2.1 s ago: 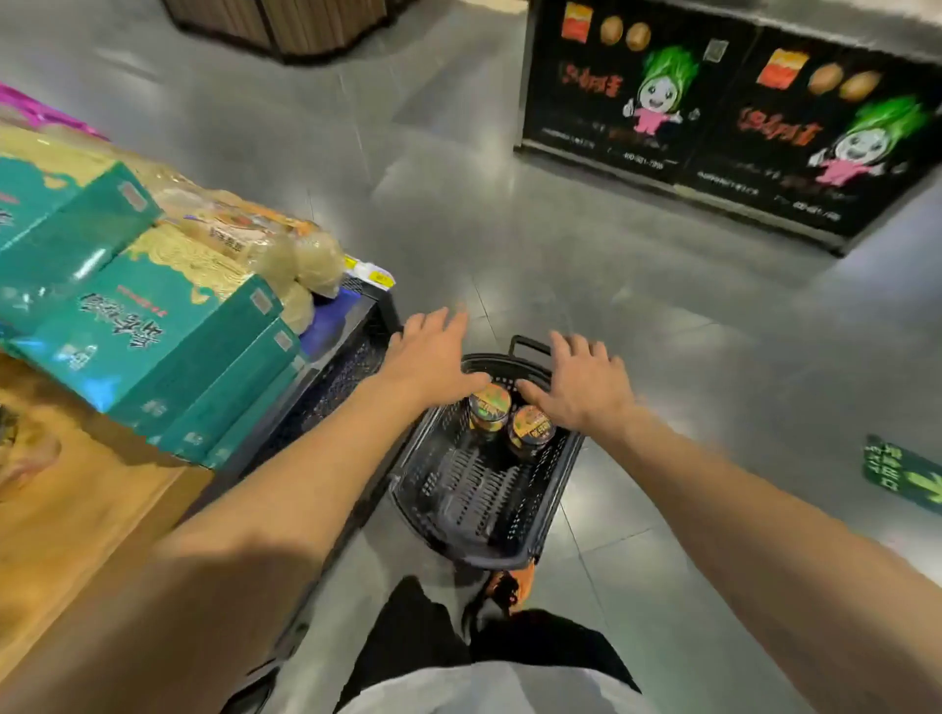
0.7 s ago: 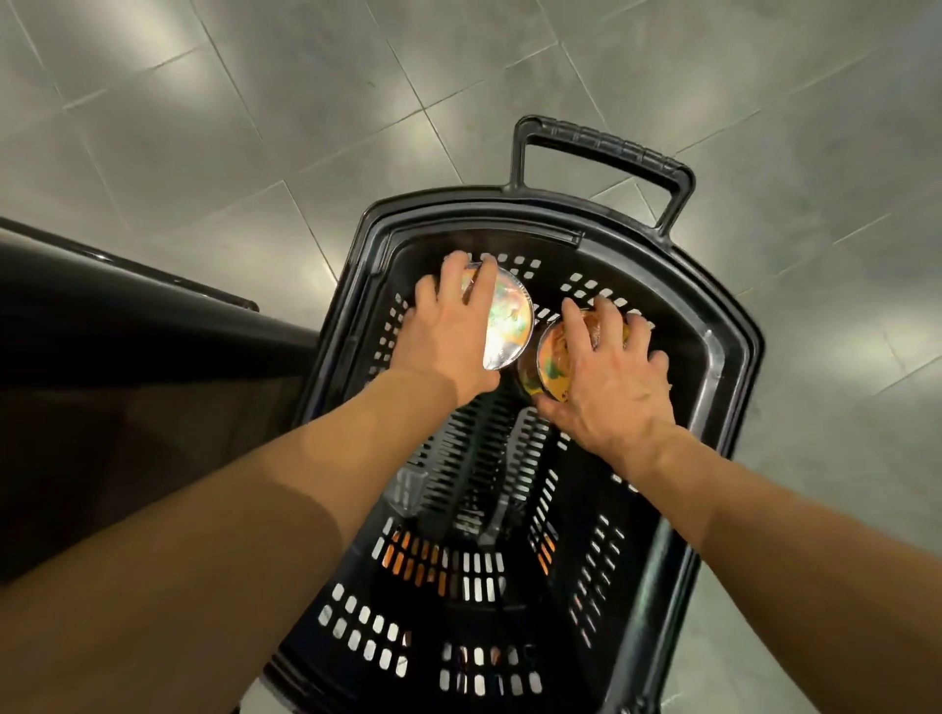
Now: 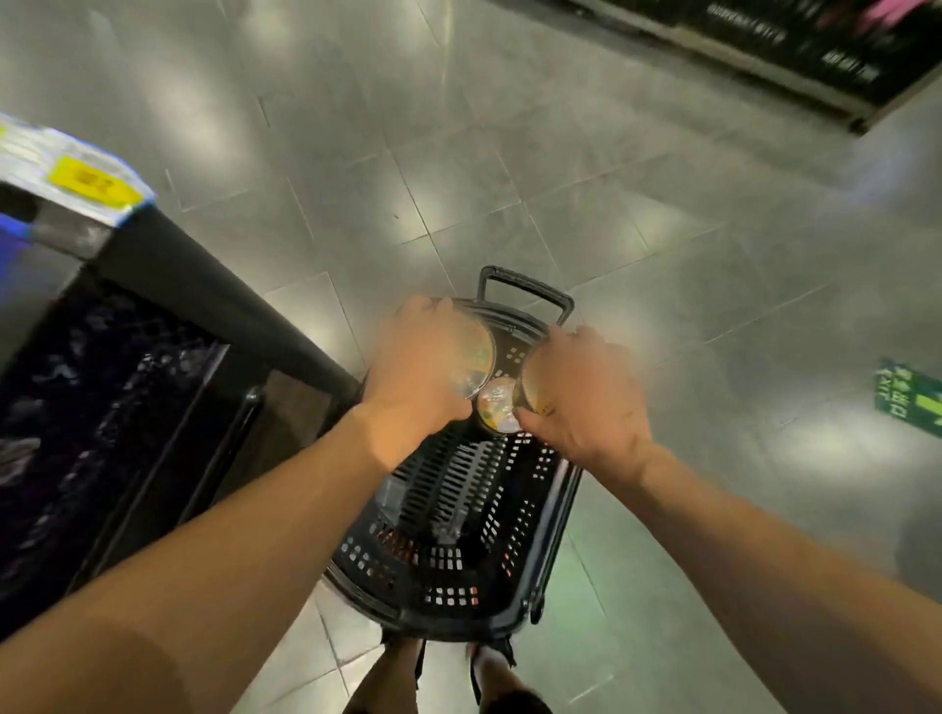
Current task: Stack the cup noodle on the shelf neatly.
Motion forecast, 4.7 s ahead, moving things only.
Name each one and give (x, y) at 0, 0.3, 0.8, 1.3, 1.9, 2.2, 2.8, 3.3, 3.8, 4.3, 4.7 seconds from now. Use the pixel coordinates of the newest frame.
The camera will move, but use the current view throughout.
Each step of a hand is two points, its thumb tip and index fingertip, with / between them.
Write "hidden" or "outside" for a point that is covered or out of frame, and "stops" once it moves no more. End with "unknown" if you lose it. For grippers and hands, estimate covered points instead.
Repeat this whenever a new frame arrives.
yellow cup noodle with green lid: (456, 358) (470, 338) hidden hidden hidden hidden hidden hidden hidden hidden hidden
yellow cup noodle with orange lid: (559, 380) (654, 328) hidden hidden hidden hidden hidden hidden hidden hidden hidden
left hand: (471, 404)/(445, 296) (519, 430)/(429, 221) unknown
right hand: (506, 404)/(555, 325) (581, 407)/(648, 223) unknown

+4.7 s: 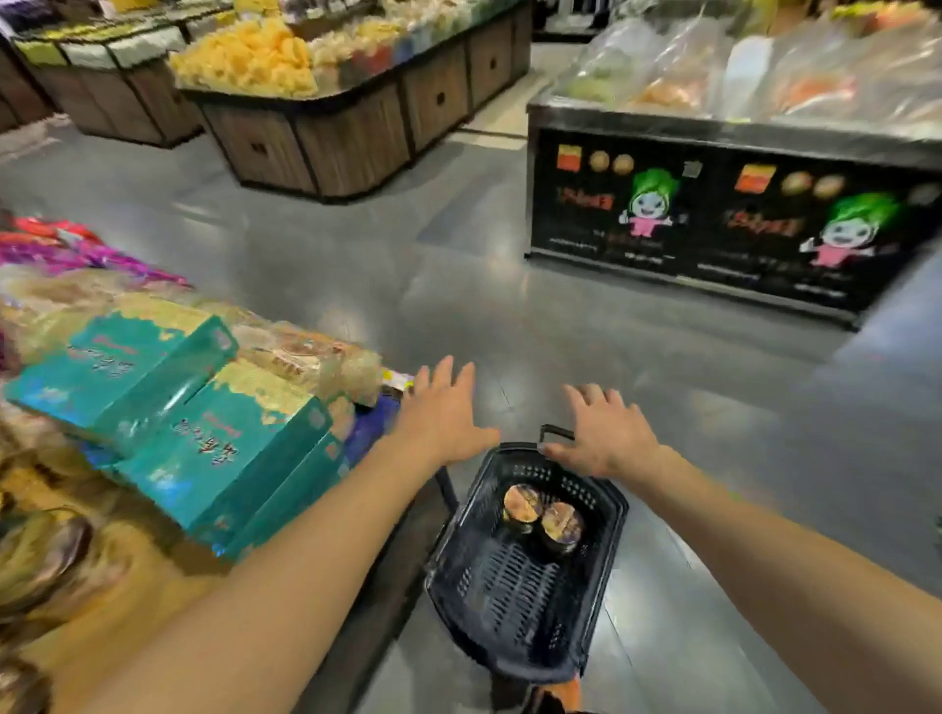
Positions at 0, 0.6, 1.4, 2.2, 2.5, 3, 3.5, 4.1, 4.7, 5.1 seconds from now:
yellow cup noodle with black-orange lid: (521, 506) (521, 506) (526, 502) (517, 486) (507, 474) (447, 431) (152, 533) outside outside outside
yellow cup noodle with orange lid: (561, 526) (561, 526) (558, 520) (566, 494) (575, 462) (521, 390) (298, 428) (69, 607) (114, 603) (122, 602)
left hand: (499, 432)/(465, 359) (528, 494)/(514, 452) (535, 525)/(532, 482) (527, 510)/(522, 464) (525, 498)/(503, 444) (481, 452)/(427, 386) (251, 490)/(131, 434) outside outside outside
right hand: (537, 441)/(567, 383) (543, 500)/(564, 464) (539, 534)/(556, 497) (544, 509)/(562, 468) (551, 484)/(567, 438) (503, 427)/(502, 352) (259, 489)/(243, 370) (1, 706)/outside (78, 672)/(37, 569) (88, 671)/(44, 577)

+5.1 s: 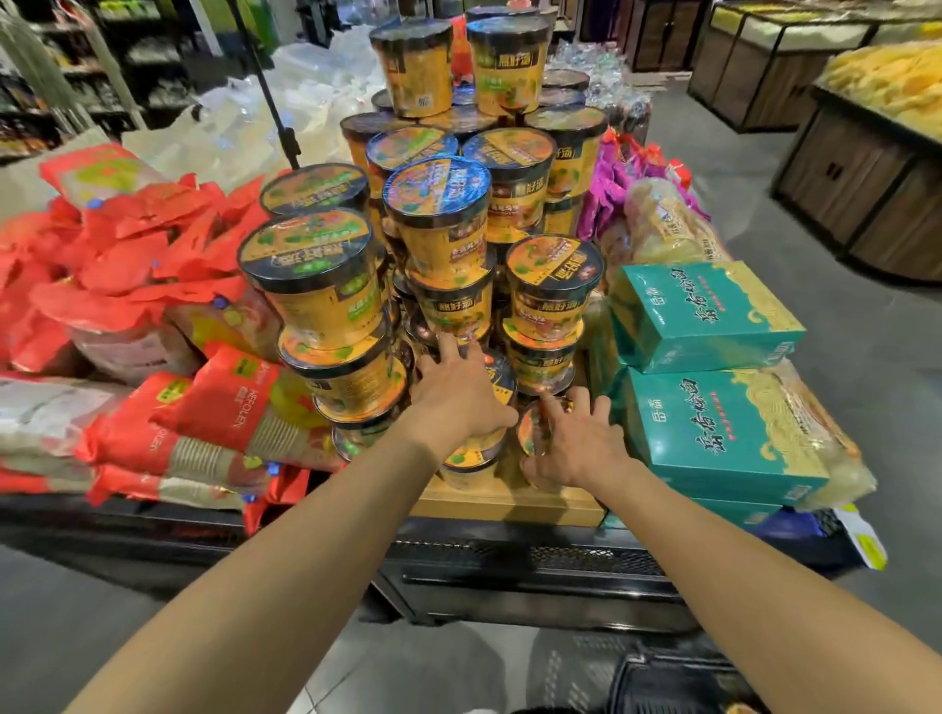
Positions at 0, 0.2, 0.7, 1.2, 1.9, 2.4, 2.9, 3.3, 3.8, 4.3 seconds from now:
yellow cup noodle with black-orange lid: (475, 403) (477, 404) (459, 425) stops
left hand: (513, 416)/(470, 344) (517, 415)/(473, 342) (529, 406)/(488, 331) (715, 548)/(702, 424) outside outside outside outside outside outside
right hand: (520, 464)/(545, 390) (516, 464)/(550, 389) (531, 437)/(578, 377) (754, 591)/(864, 549) outside outside outside outside outside outside

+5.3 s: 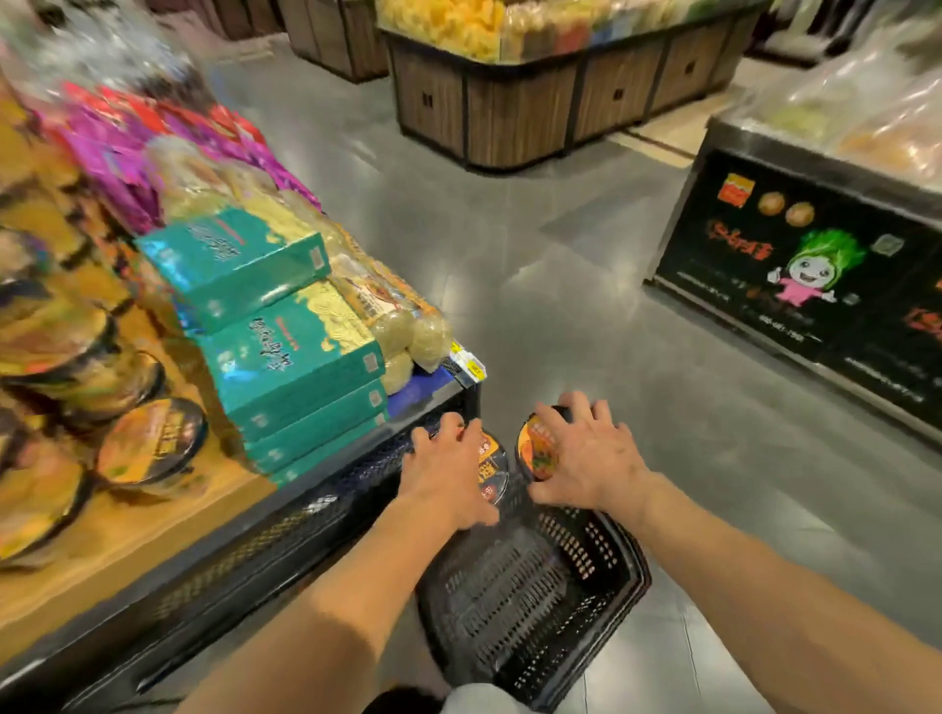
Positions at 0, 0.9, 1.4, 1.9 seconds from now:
yellow cup noodle with black-orange lid: (474, 470) outside outside outside
yellow cup noodle with orange lid: (551, 448) (121, 462) (66, 401) (101, 413)
left hand: (494, 515)/(473, 417) outside outside outside
right hand: (523, 493)/(534, 409) (66, 529)/(71, 370) (17, 447)/(15, 322) (60, 452)/(59, 346)

